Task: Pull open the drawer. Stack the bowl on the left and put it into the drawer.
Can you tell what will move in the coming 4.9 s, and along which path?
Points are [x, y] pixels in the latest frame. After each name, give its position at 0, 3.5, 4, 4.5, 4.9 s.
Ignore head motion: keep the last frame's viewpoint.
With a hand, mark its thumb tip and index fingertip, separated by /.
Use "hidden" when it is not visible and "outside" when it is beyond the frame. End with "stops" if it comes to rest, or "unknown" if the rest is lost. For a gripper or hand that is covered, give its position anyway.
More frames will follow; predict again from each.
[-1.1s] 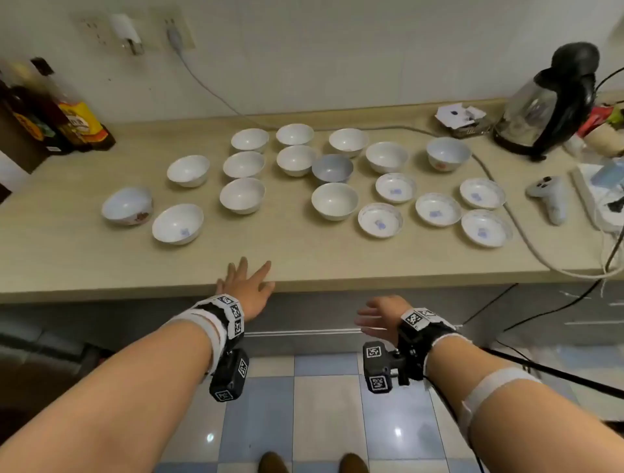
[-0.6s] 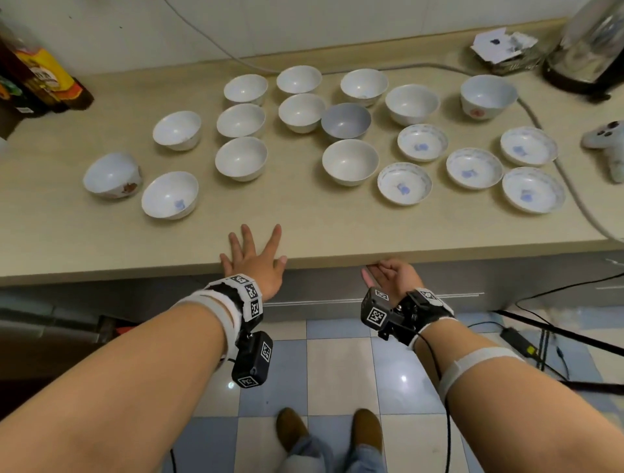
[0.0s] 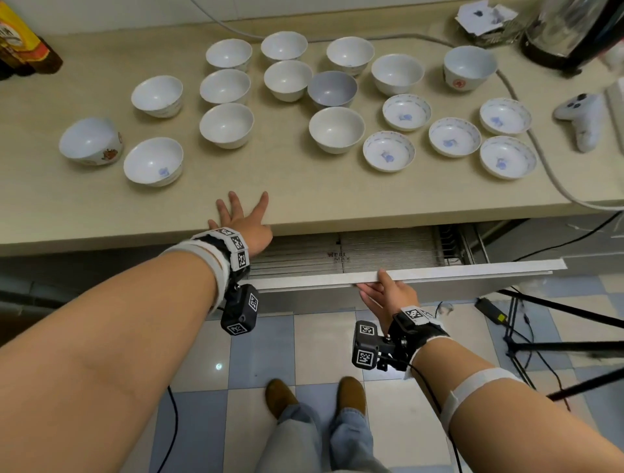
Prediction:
drawer with wire dish rack: [356, 268] [279, 270] stops
pale bowl with red flower pattern: [91, 141] [96, 145] [83, 132] [131, 123] [138, 131]
white bowl with blue motif: [153, 162] [88, 130] [73, 113] [131, 106] [137, 113]
white ceramic bowl: [158, 97] hidden [148, 116] [157, 147] [158, 150]
plain white bowl: [226, 125] hidden [150, 97] [161, 145] [162, 147]
left hand: [264, 230]/[264, 195] [73, 151]/[80, 140] [59, 133]/[62, 120] [111, 124]/[121, 107] [115, 130]/[127, 114]

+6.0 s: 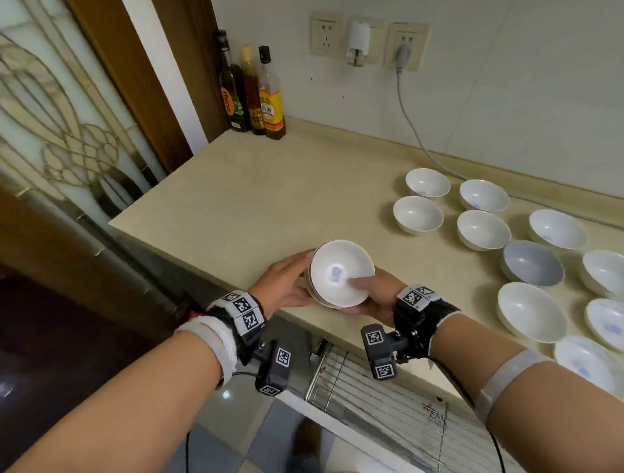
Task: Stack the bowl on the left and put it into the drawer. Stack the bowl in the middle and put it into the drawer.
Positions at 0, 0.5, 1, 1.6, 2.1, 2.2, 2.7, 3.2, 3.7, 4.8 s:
drawer with wire dish rack: [409, 414] outside outside outside outside outside [411, 413] stops
pale bowl with red flower pattern: [331, 281] [358, 375] [360, 414] hidden hidden hidden hidden hidden hidden hidden
white bowl with blue motif: [341, 273] [362, 356] [364, 399] [331, 417] [325, 415] [325, 415] [327, 407] stops
white ceramic bowl: [322, 289] [347, 386] hidden hidden hidden hidden hidden hidden hidden hidden
plain white bowl: [326, 286] [351, 381] hidden hidden hidden hidden hidden hidden hidden hidden
plain white bowl: [417, 215] [417, 215] [417, 215] [417, 215] [417, 215] [417, 215] [417, 215] [417, 215] [417, 215] [429, 185]
cream white bowl: [531, 312] [531, 312] [531, 312] [531, 312] [531, 312] [531, 312] [531, 312] [531, 312] [531, 312] [488, 219]
left hand: [313, 253]/[319, 253] [329, 396]/[313, 413] [318, 424]/[299, 422] [305, 443]/[281, 436] [307, 442]/[282, 436] [307, 441]/[282, 437] [312, 437]/[282, 441] [351, 315]/[357, 320] [451, 277]/[424, 269] [407, 195]/[410, 183]
right hand: [345, 284]/[342, 269] [375, 377]/[361, 356] [376, 417]/[369, 403] [346, 427]/[340, 413] [334, 421]/[339, 416] [334, 420]/[338, 415] [352, 414]/[348, 404] [426, 336]/[413, 332] [544, 337]/[545, 350] [515, 219]/[508, 216]

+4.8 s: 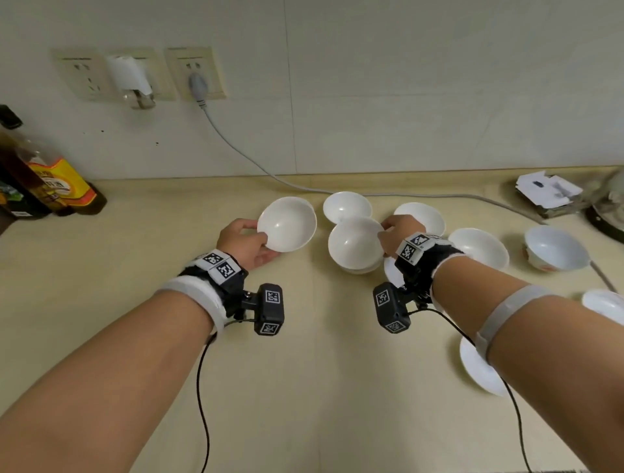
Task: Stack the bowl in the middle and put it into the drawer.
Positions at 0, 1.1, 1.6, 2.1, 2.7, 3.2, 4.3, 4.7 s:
plain white bowl: [287, 224] [282, 228] [258, 273] [265, 303] [267, 319] hidden hidden hidden
white bowl with blue motif: hidden [285, 247] [264, 295] [268, 311] [269, 326] hidden hidden hidden
plain white bowl: [359, 266] [333, 277] [308, 273] [261, 297] [263, 316] hidden hidden hidden
cream white bowl: [356, 243] [336, 259] [312, 247] [264, 272] [266, 291] [247, 420] outside outside
left hand: [266, 246]/[265, 230] [263, 244]/[263, 226] [235, 290]/[238, 266] [231, 275]/[239, 289] [245, 317]/[246, 294] outside/[224, 442] outside outside
right hand: [379, 235]/[373, 231] [361, 249]/[362, 251] [334, 244]/[334, 239] [286, 266]/[283, 268] [276, 299]/[283, 295] [280, 448]/[261, 409] outside outside

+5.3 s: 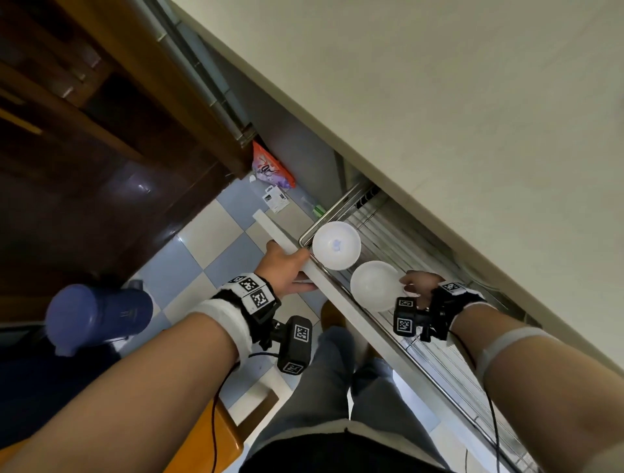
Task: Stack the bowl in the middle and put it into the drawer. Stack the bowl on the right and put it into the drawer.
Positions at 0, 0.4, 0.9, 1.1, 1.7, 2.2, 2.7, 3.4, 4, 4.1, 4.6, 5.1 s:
drawer with wire dish rack: [414, 332] [438, 323] [438, 323] [438, 323] hidden hidden hidden hidden hidden hidden hidden hidden
left hand: [311, 252]/[298, 245] [300, 248]/[262, 230] [507, 121]/[511, 124] [597, 89]/[607, 91] outside outside outside outside outside outside outside outside
right hand: [400, 284]/[397, 284] [398, 282]/[391, 284] outside outside outside outside outside outside outside outside outside outside

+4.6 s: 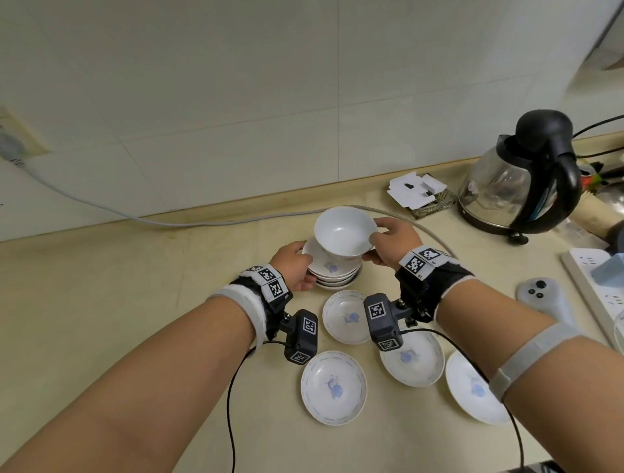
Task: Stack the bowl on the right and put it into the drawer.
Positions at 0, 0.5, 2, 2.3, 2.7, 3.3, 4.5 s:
white bowl with blue motif: [330, 261] [334, 275] outside outside outside hidden hidden
white bowl with blue motif: [331, 276] [334, 279] outside outside outside hidden hidden
grey-blue bowl: [334, 282] [333, 284] outside outside outside hidden hidden
wide white bowl: [334, 287] [334, 288] outside outside outside hidden hidden
pale blue bowl with red pattern: [345, 232] [332, 249] outside outside outside outside outside
left hand: [308, 257]/[311, 243] [324, 259]/[319, 254] outside outside outside outside outside
right hand: [377, 240]/[370, 222] [350, 254]/[354, 256] outside outside outside outside outside

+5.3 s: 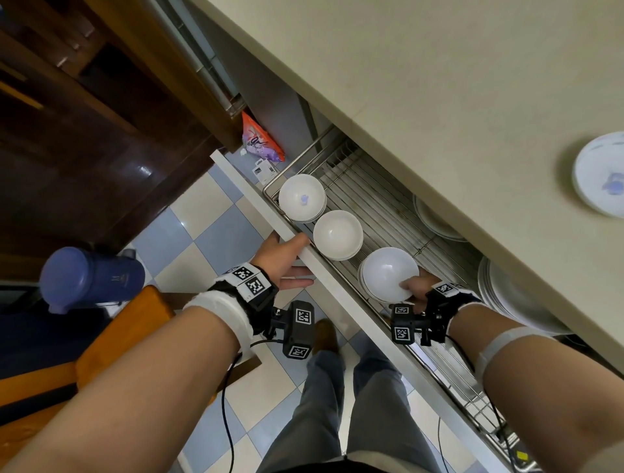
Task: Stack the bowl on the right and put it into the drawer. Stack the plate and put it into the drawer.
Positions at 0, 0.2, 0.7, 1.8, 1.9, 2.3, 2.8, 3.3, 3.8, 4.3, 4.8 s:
drawer with wire dish rack: [395, 297] [394, 296] [409, 292] stops
small blue-patterned plate: [602, 175] [602, 175] [602, 175] outside outside outside outside outside outside outside outside
left hand: [310, 239]/[305, 237] [311, 238]/[304, 236] [306, 226]/[284, 235] [585, 190]/[603, 190] [590, 184]/[609, 174] outside outside outside outside outside outside
right hand: [405, 289]/[407, 274] [404, 289]/[406, 274] [413, 271]/[422, 275] outside outside outside outside outside outside outside outside

